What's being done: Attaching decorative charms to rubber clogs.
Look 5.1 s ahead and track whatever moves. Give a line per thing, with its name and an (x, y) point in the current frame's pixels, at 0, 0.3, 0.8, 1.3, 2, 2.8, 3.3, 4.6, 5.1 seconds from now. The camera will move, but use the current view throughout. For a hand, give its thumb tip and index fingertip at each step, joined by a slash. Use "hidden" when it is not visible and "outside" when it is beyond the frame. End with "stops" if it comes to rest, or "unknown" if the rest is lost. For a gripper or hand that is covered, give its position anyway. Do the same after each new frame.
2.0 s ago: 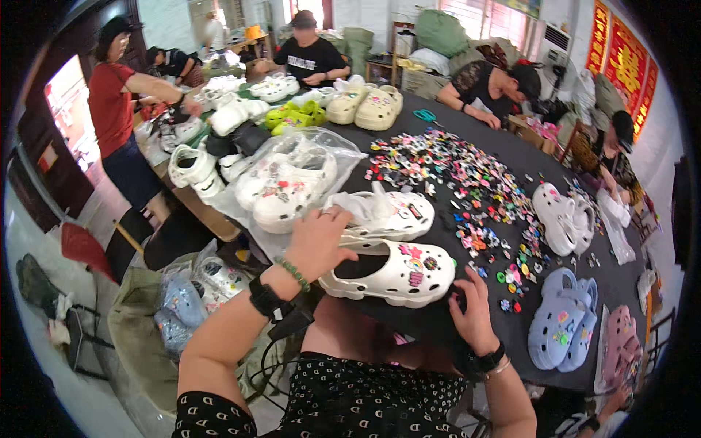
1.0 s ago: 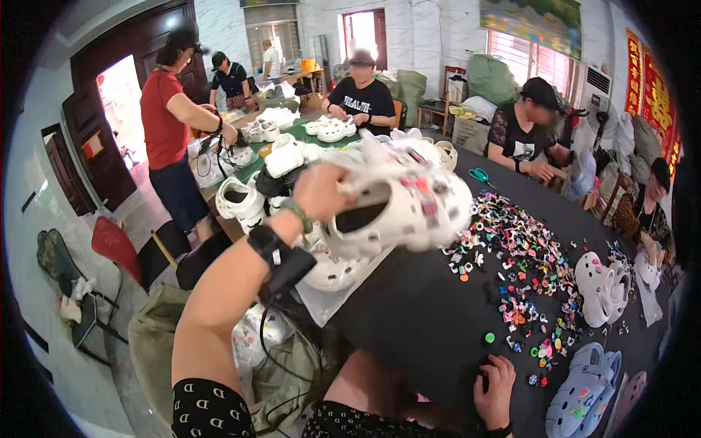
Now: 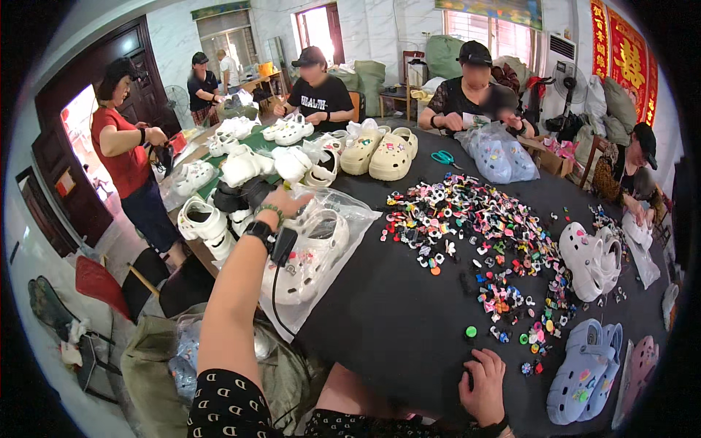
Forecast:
white clog with red heart charms: (310, 257) (313, 263) (398, 364) (384, 375) (382, 358) (404, 401) (434, 395) (346, 350) (346, 350)
white clog with pink charms: (287, 228) (292, 222) (435, 318) (434, 329) (425, 313) (454, 340) (488, 345) (441, 388) (441, 388)
clear plastic bag: (314, 257) (313, 254) (427, 330) (416, 348) (415, 332) (439, 356) (313, 310) (301, 371) (390, 337)
left hand: (313, 198)/(288, 197) (287, 205)/(280, 207) (409, 293)/(419, 291) (401, 294)/(402, 264) (350, 281)/(346, 278) (371, 303)/(378, 306) (226, 256)/(229, 255) (275, 402)/(278, 361) (342, 376)/(321, 351)
right hand: (467, 379)/(469, 368) (463, 375)/(466, 363) (466, 369)/(472, 350) (474, 383)/(475, 373) (426, 368)/(442, 336) (474, 399)/(467, 379) (488, 399)/(499, 382) (344, 393)/(353, 328) (464, 328)/(437, 316)

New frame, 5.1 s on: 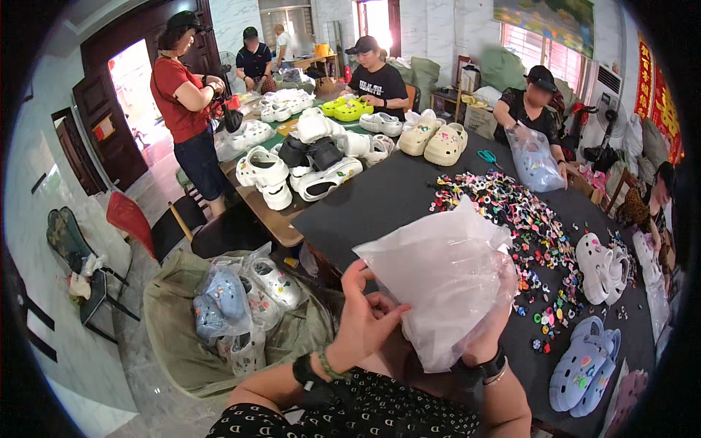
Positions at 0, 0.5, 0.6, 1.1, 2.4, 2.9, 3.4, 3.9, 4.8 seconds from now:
white clog with red heart charms: (444, 230) (444, 230) (444, 230) (444, 230) (444, 230) (452, 262) (443, 254) (440, 264) (446, 265)
white clog with pink charms: (497, 282) (497, 282) (497, 282) (497, 282) (497, 282) (497, 282) (497, 282) (497, 282) (507, 263)
clear plastic bag: (438, 279) (447, 266) (443, 271) (407, 276) (448, 269) (534, 243) (448, 275) (448, 271) (480, 253)
left hand: (399, 301)/(387, 274) (410, 359)/(431, 319) (381, 321)/(419, 293) (405, 289)/(409, 268) (440, 296)/(455, 281) (445, 258)/(441, 229) (431, 251)/(430, 242) (425, 256)/(433, 245) (440, 272)/(455, 220)
right hand: (504, 265)/(484, 255) (431, 319)/(435, 289) (421, 335)/(416, 310) (437, 362)/(432, 345) (439, 341)/(462, 283) (516, 279)/(531, 253) (451, 283)/(446, 278) (446, 268)/(444, 262) (476, 327)/(486, 285)

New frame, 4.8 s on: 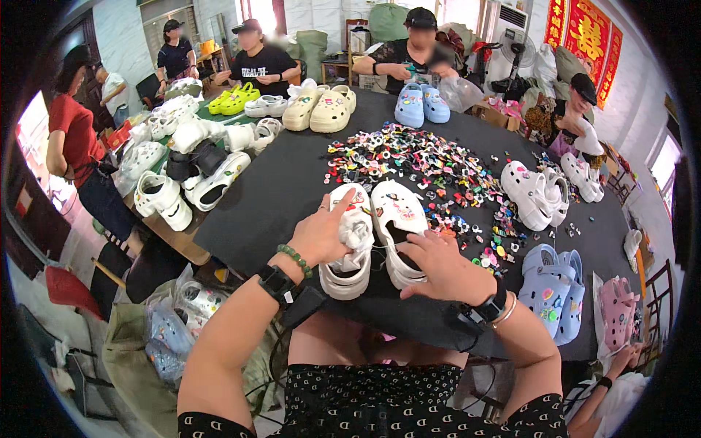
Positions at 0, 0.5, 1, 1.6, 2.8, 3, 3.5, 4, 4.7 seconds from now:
white clog with pink charms: (401, 233) (406, 230) (422, 260) (391, 271) (404, 268) (401, 269) (400, 271) (395, 271) (389, 272)
small pink charm: hidden hidden hidden hidden hidden (461, 262) (463, 251) (409, 279) (412, 282)
left hand: (348, 248)/(348, 188) (336, 233)/(351, 207) (338, 231)/(368, 224) (318, 229)/(350, 202) (381, 244)/(382, 247) (383, 246)/(383, 247) (394, 260)/(398, 257) (394, 262)/(398, 259) (401, 291)/(399, 271)
right hand: (405, 295)/(402, 248) (420, 288)/(406, 257) (377, 312)/(384, 293) (313, 304)/(313, 286) (457, 269)/(461, 253) (459, 274)/(465, 264) (467, 257)/(466, 250) (414, 282)/(415, 275) (420, 281)/(421, 233)

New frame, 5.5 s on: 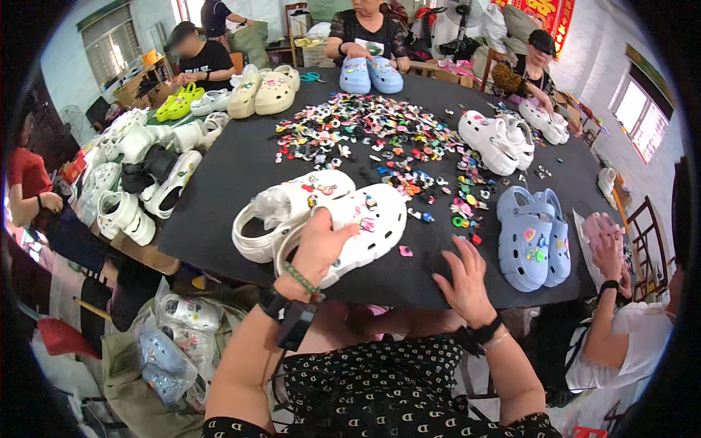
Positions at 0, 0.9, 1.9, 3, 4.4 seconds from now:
left hand: (357, 225)/(348, 221) (352, 227)/(351, 214) (343, 216)/(342, 212) (350, 214)/(347, 209) (350, 218)/(342, 218)

